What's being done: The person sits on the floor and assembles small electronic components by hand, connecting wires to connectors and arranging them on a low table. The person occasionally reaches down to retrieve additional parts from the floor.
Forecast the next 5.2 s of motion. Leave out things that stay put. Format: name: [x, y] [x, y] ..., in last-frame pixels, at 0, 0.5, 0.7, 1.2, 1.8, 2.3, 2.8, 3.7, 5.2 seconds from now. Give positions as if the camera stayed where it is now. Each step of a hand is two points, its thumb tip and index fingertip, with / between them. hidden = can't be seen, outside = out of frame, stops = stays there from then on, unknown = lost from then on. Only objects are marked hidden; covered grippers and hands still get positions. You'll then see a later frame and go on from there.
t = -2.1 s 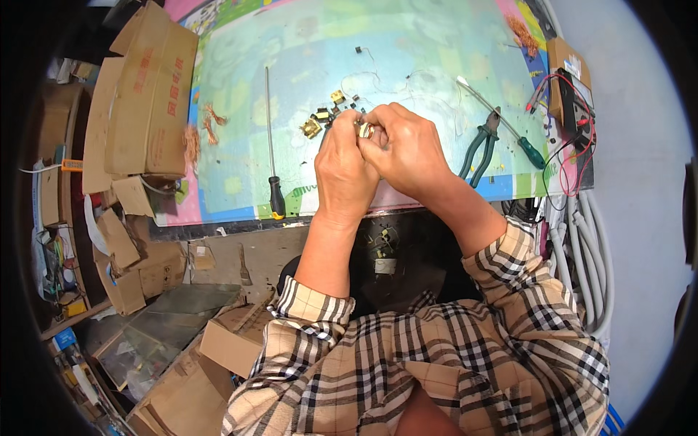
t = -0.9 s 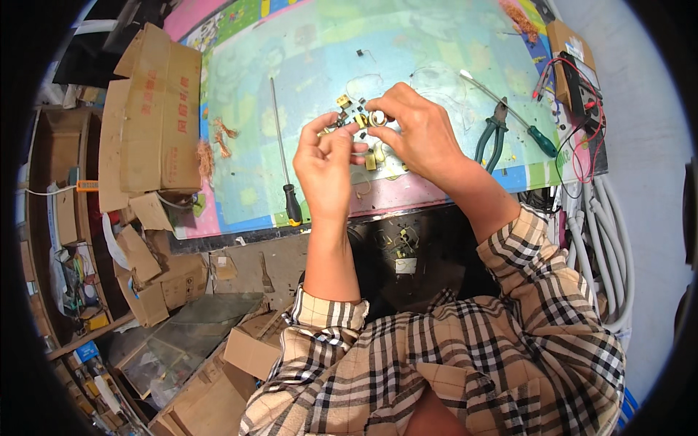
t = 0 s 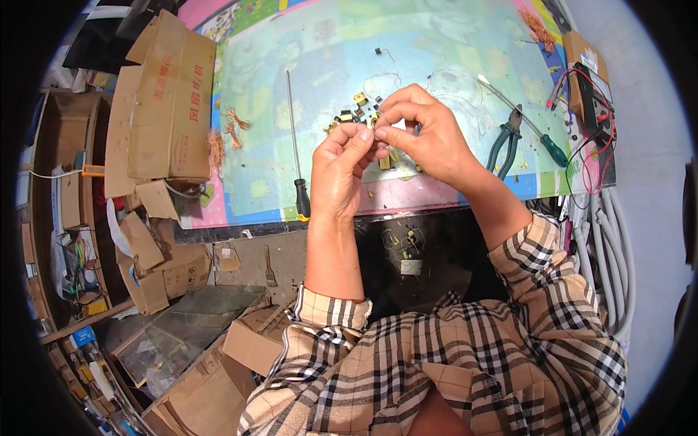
small wire coil wrapped in yellow tape: [374, 125] [377, 131] [373, 128] [381, 135] [355, 139] [345, 138] [354, 142] [355, 148] hidden
thin copper wire strand: hidden hidden hidden [389, 124] [425, 101] [492, 78] hidden hidden hidden
left hand: [369, 131]/[369, 129] [369, 128]/[375, 130] [368, 130]/[364, 131] [386, 139]/[378, 121] [366, 140]/[355, 126] [359, 141]/[348, 126] [364, 143]/[357, 125] [364, 147]/[359, 142] [354, 143]/[362, 157]
right hand: [386, 131]/[385, 129] [399, 116]/[383, 120] [395, 119]/[387, 124] [391, 126]/[388, 134] [474, 71]/[463, 73] [555, 59]/[550, 57] [398, 134]/[387, 95] [402, 119]/[406, 123] [419, 118]/[423, 99]

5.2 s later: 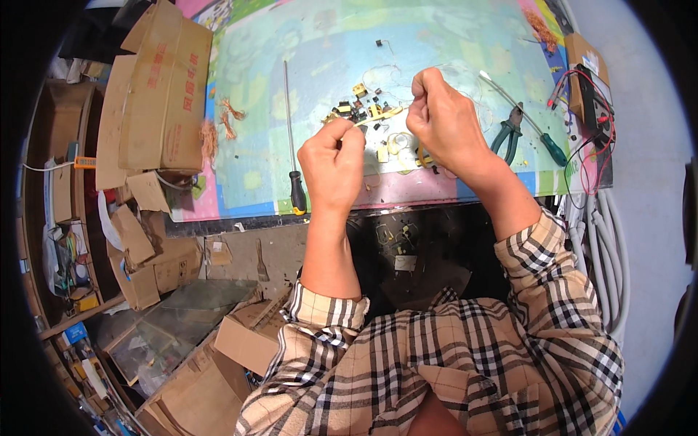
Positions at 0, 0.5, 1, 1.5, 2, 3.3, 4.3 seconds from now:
small wire coil wrapped in yellow tape: hidden [315, 144] [263, 158] [306, 139] [364, 146] [363, 130] [377, 129]
long strip of yellow tape: [376, 118] [350, 114] [291, 106] [308, 113] [376, 134] [448, 91] hidden
left hand: [351, 132]/[359, 146] [310, 132]/[326, 140] [249, 144]/[265, 157] [289, 119]/[315, 135] [333, 108]/[378, 150] [381, 133]/[375, 106] [385, 132]/[373, 96]
right hand: [418, 109]/[423, 90] [437, 96]/[440, 81] [454, 93]/[460, 79] [458, 83]/[457, 78] [394, 127]/[379, 108] [449, 75]/[445, 82] [398, 129]/[403, 123]

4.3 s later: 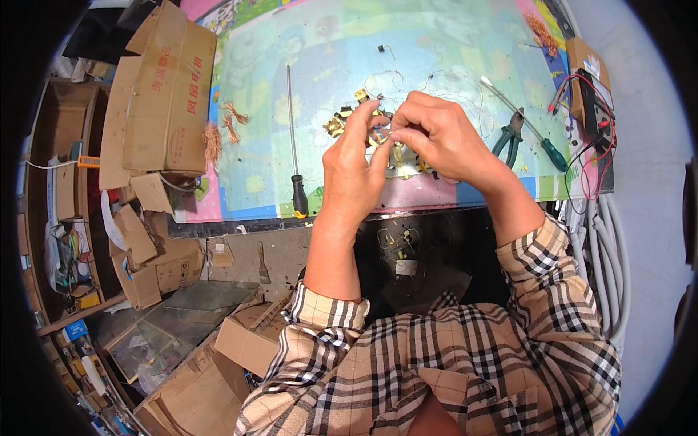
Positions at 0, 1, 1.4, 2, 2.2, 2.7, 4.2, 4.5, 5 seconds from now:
small wire coil wrapped in yellow tape: [378, 135] [391, 137] [373, 137] [368, 142] [371, 141] [338, 139] [357, 130] [362, 129] [312, 134]
long strip of yellow tape: hidden [399, 135] [398, 152] [380, 171] [371, 159] [432, 80] hidden hidden hidden
left hand: [386, 138]/[374, 102] [389, 141]/[385, 139] [374, 133]/[374, 132] [366, 132]/[369, 143] [369, 136]/[372, 144] [331, 137]/[347, 135] [344, 124]/[357, 127] [351, 119]/[360, 130] [304, 125]/[312, 136]
right hand: [400, 135]/[404, 130] [417, 122]/[421, 118] [402, 139]/[405, 135] [403, 142]/[401, 146] [408, 134]/[408, 138] [453, 91]/[445, 95] [456, 105]/[449, 112] [463, 86]/[456, 91] [500, 71]/[495, 75]

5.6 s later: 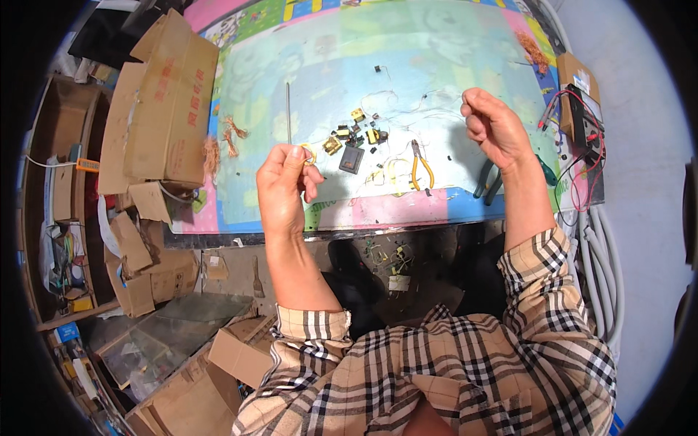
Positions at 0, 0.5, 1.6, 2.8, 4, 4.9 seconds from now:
small wire coil wrapped in yellow tape: [305, 155] [355, 157] [362, 151] [383, 144] [359, 140] [352, 148]
left hand: [298, 145]/[306, 155] [351, 146]/[354, 159] [356, 145]/[360, 158] [385, 148]/[376, 145] [345, 143]/[349, 146] [346, 147]/[350, 141]
right hand: [471, 95]/[466, 99] [393, 149]/[380, 144] [438, 103]/[438, 105] [396, 146]/[399, 151] [394, 140]/[391, 139] [411, 129]/[402, 128]

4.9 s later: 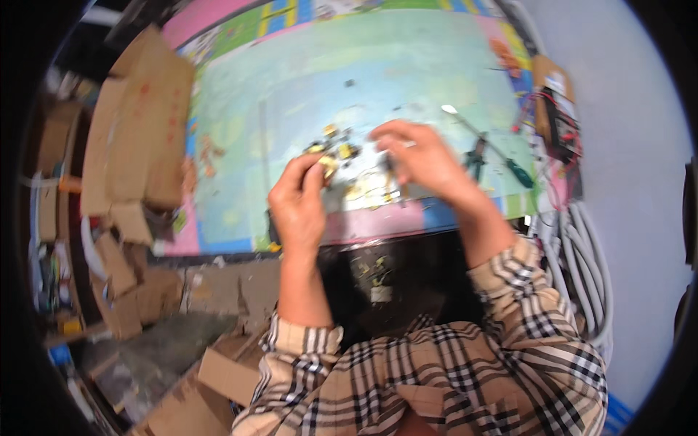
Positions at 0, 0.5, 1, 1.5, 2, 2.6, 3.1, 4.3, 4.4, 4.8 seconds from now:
small wire coil wrapped in yellow tape: [326, 166] [351, 167] [354, 166] [346, 166] [348, 161] [348, 160] [343, 158] [347, 161] stops
left hand: [320, 164]/[324, 159] [342, 169]/[346, 166] [342, 167]/[348, 163] [338, 165]/[343, 163] [339, 163]/[342, 165] [341, 162]/[344, 166] [333, 157]/[341, 163] [334, 157]/[340, 163] [335, 157]/[342, 163] [343, 158]/[344, 161]
right hand: [383, 144]/[375, 143] [366, 156]/[372, 161] [363, 158]/[358, 150] [403, 110]/[401, 116] [363, 167]/[364, 165] [373, 152]/[374, 149] [365, 160]/[364, 155] [360, 160]/[359, 165] stops

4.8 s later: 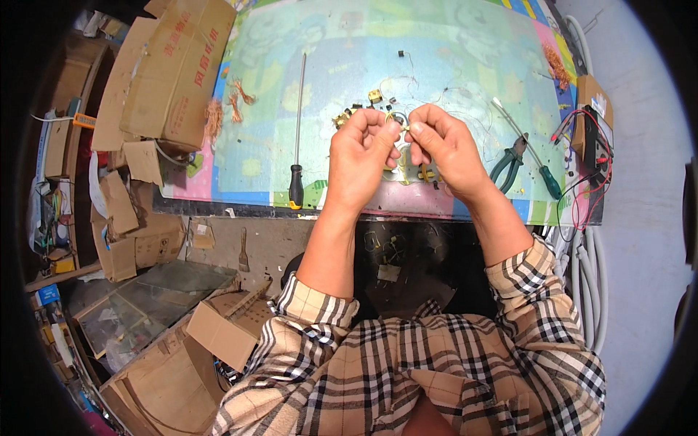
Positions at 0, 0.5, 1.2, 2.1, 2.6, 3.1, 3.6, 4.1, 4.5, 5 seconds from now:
small wire coil wrapped in yellow tape: [399, 123] [331, 118] [374, 121] [376, 131] [386, 131] [378, 123] [382, 122] [395, 130] [391, 127] [395, 136]
short scrap of yellow tape: [406, 129] [503, 84] hidden hidden hidden hidden hidden hidden hidden hidden
left hand: [393, 123]/[393, 127] [342, 122]/[340, 124] [369, 126]/[369, 121] [369, 128]/[372, 124] [379, 131]/[380, 130] [370, 125]/[369, 126] [377, 129]/[375, 125] [386, 133]/[383, 132] [394, 139]/[390, 119] [396, 147]/[395, 129]
right hand: [413, 124]/[406, 130] [496, 92]/[484, 92] [382, 225]/[387, 222] [382, 170]/[385, 168] [398, 137]/[403, 136] [417, 123]/[421, 130] [401, 141]/[407, 108] [410, 131]/[414, 130] [406, 136]/[406, 138] [411, 132]/[411, 134]

